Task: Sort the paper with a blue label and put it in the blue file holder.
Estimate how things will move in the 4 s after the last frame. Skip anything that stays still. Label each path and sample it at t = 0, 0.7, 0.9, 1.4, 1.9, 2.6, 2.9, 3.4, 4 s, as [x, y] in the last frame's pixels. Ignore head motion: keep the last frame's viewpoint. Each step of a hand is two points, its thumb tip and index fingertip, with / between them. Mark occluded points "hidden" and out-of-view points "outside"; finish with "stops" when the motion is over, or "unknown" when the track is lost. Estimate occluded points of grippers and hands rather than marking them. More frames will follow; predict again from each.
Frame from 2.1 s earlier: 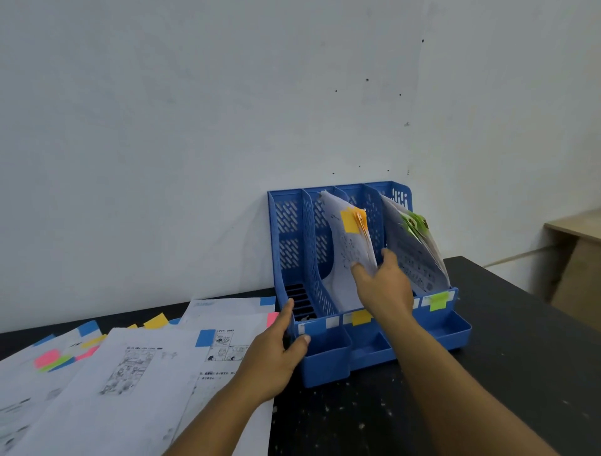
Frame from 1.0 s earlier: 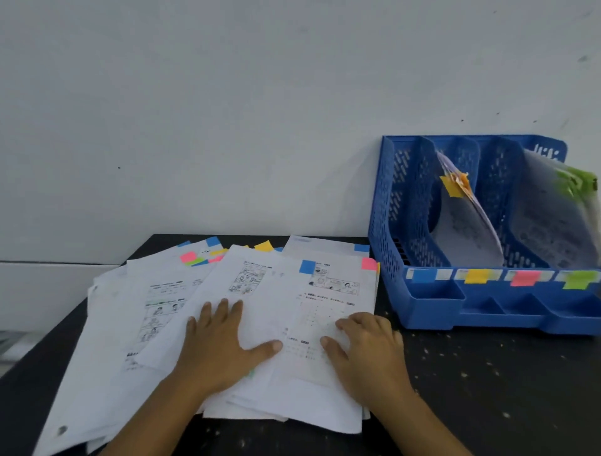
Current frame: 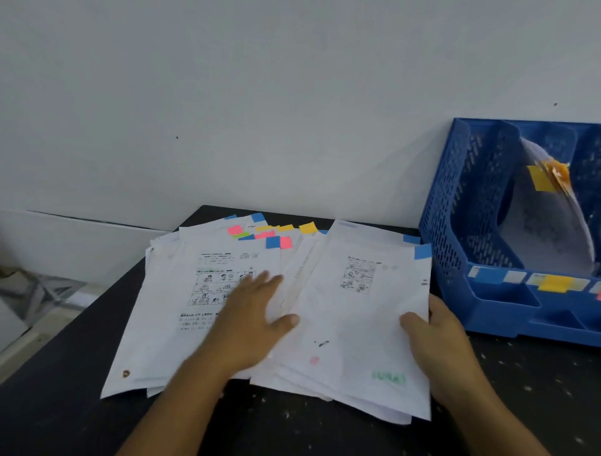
stack of papers with blue labels: [355, 320] [356, 327] [358, 329] [353, 342] [351, 331] [342, 338] [345, 360] [351, 330] [347, 326]
left hand: [302, 313]/[280, 266] [290, 333]/[262, 281] [276, 317]/[259, 284] [325, 289]/[328, 282] [320, 317]/[301, 276] [231, 303]/[233, 291] [324, 314]/[325, 300] [306, 315]/[284, 279] [238, 292]/[236, 276]
right hand: [407, 313]/[404, 293] [406, 320]/[409, 287] [405, 322]/[412, 286] [384, 310]/[376, 313] [386, 325]/[389, 304] [389, 337]/[418, 283] [378, 313]/[366, 313] [391, 332]/[411, 291] [393, 334]/[396, 293]

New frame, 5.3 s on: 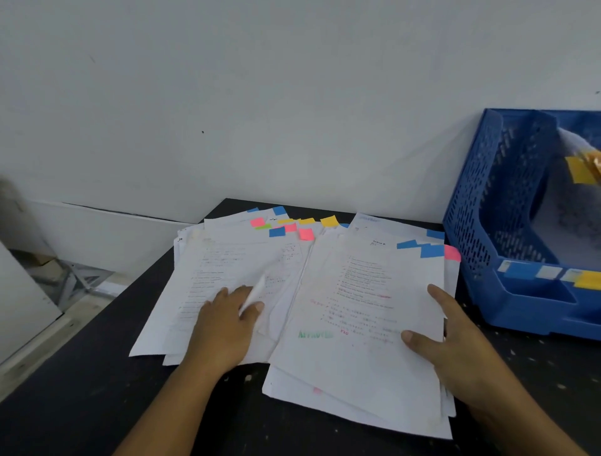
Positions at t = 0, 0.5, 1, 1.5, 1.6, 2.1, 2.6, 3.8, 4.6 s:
stack of papers with blue labels: [364, 324] [364, 324] [359, 319] [375, 321] [372, 312] [359, 234] [355, 229] [371, 220] [357, 216]
left hand: [256, 295]/[252, 279] [367, 318]/[363, 295] [416, 353]/[390, 317] [336, 290]/[314, 263] [328, 274]/[291, 249] [293, 191]/[289, 180] [297, 172]/[291, 154] [315, 177]/[306, 159] [300, 189]/[308, 181]
right hand: [400, 330]/[425, 280] [404, 317]/[394, 308] [409, 313]/[413, 295] [414, 314]/[411, 292] [416, 311]/[410, 288] [427, 234]/[418, 226] [444, 191]/[466, 163] [440, 188]/[448, 173] [411, 232]/[408, 213]

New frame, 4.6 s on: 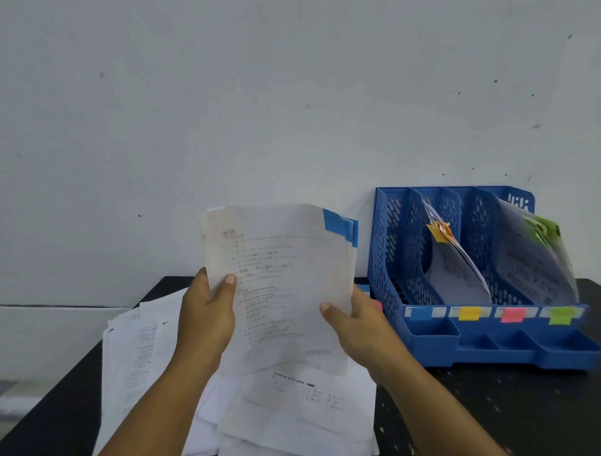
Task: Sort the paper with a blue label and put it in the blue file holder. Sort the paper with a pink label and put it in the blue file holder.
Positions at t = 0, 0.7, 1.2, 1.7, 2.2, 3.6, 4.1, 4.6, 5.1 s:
stack of papers with blue labels: [280, 290] [418, 255] [455, 223] [413, 233] [423, 235] [418, 253] [402, 256] stops
stack of papers with pink labels: [300, 409] [300, 409] [300, 409] [300, 409] [300, 409] [300, 409] [300, 409] [320, 373] [285, 377]
left hand: [229, 272]/[235, 265] [309, 267]/[292, 244] [399, 304]/[389, 293] [411, 316]/[401, 289] [411, 317]/[403, 292] [411, 318]/[400, 291] [319, 351]/[314, 326] [303, 377]/[280, 340] [238, 352]/[212, 322]
right hand: [325, 297]/[322, 281] [461, 269]/[449, 278] [496, 237]/[485, 238] [432, 243]/[437, 243] [444, 265]/[444, 274] [433, 264]/[443, 275] [395, 316]/[402, 293] [331, 372]/[357, 336] [334, 368]/[334, 336]

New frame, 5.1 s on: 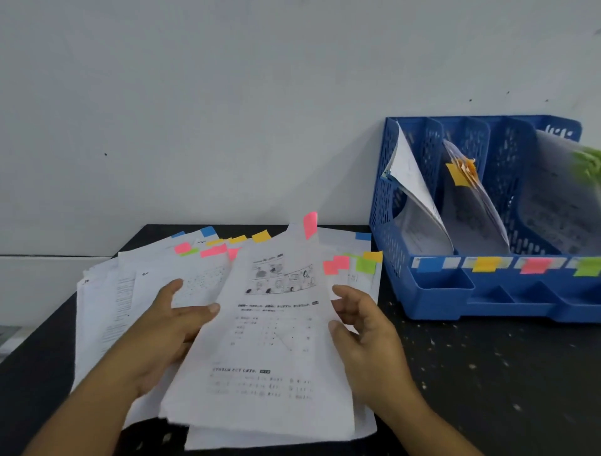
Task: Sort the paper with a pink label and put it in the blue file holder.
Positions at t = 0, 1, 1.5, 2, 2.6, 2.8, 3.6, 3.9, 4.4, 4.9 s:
stack of papers with pink labels: [270, 338] [205, 356] [194, 354] [191, 361] [203, 350] [205, 349] [203, 351] [201, 348] [200, 345] [212, 354]
left hand: [220, 307]/[191, 274] [170, 329]/[162, 298] [166, 337]/[148, 297] [161, 322]/[153, 294] [169, 338]/[163, 304] [171, 338]/[165, 305] [167, 338]/[161, 302] [166, 338]/[159, 301] [171, 318]/[154, 287] [176, 343]/[171, 301]
right hand: [330, 323]/[330, 290] [336, 304]/[351, 292] [365, 304]/[365, 297] [346, 264]/[340, 267] [323, 295]/[356, 293] [317, 301]/[347, 296] [362, 266]/[362, 258] [398, 223]/[394, 219] [283, 301]/[283, 298] [305, 300]/[337, 296]

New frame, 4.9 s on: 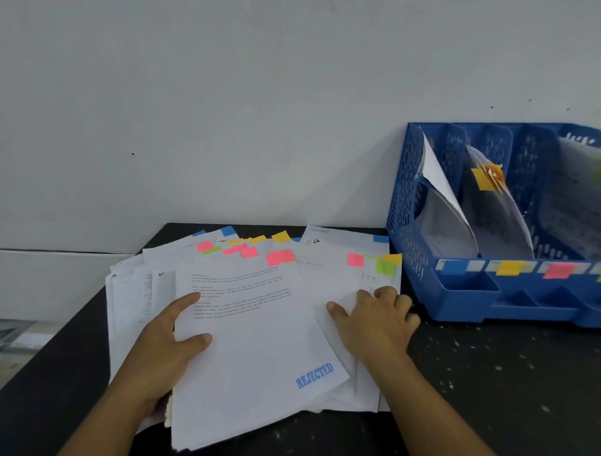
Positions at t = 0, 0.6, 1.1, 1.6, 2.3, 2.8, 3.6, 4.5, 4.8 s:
stack of papers with pink labels: [252, 346] [252, 342] [229, 344] [261, 333] [265, 315] [358, 316] [367, 319] [363, 309] [342, 319]
left hand: [207, 337]/[203, 296] [205, 334]/[199, 294] [187, 333]/[180, 294] [200, 293]/[204, 287] [209, 323]/[196, 270] [270, 335]/[242, 296] [285, 378]/[265, 312] [224, 317]/[230, 325] [229, 306]/[236, 317]
right hand: [331, 299]/[360, 296] [333, 307]/[340, 265] [411, 233]/[406, 235] [341, 284]/[333, 288] [314, 293]/[325, 274] [399, 302]/[394, 292] [406, 308]/[402, 296] [408, 299]/[405, 286] [387, 307]/[381, 294]

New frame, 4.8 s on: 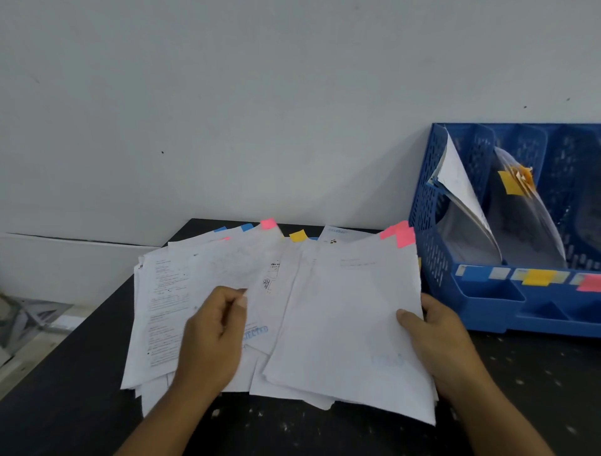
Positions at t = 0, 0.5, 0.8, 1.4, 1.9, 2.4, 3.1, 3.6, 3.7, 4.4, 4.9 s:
stack of papers with pink labels: [355, 320] [327, 321] [346, 317] [347, 310] [332, 324] [337, 299] [325, 264] [337, 252] [339, 250] [342, 244] [330, 252]
left hand: [244, 299]/[250, 309] [349, 371]/[349, 356] [261, 302]/[250, 279] [236, 288]/[223, 274] [373, 341]/[348, 314] [278, 262]/[240, 250] [286, 238]/[267, 209] [281, 221]/[276, 202] [283, 213]/[275, 190] [277, 170]/[260, 133] [276, 233]/[273, 216]
right hand: [401, 310]/[395, 296] [359, 315]/[360, 307] [392, 326]/[390, 303] [397, 320]/[388, 301] [388, 296]/[375, 306] [390, 304]/[385, 279] [414, 192]/[389, 220] [467, 150]/[409, 171] [409, 170]/[399, 170] [407, 167]/[397, 165] [386, 239]/[387, 222]

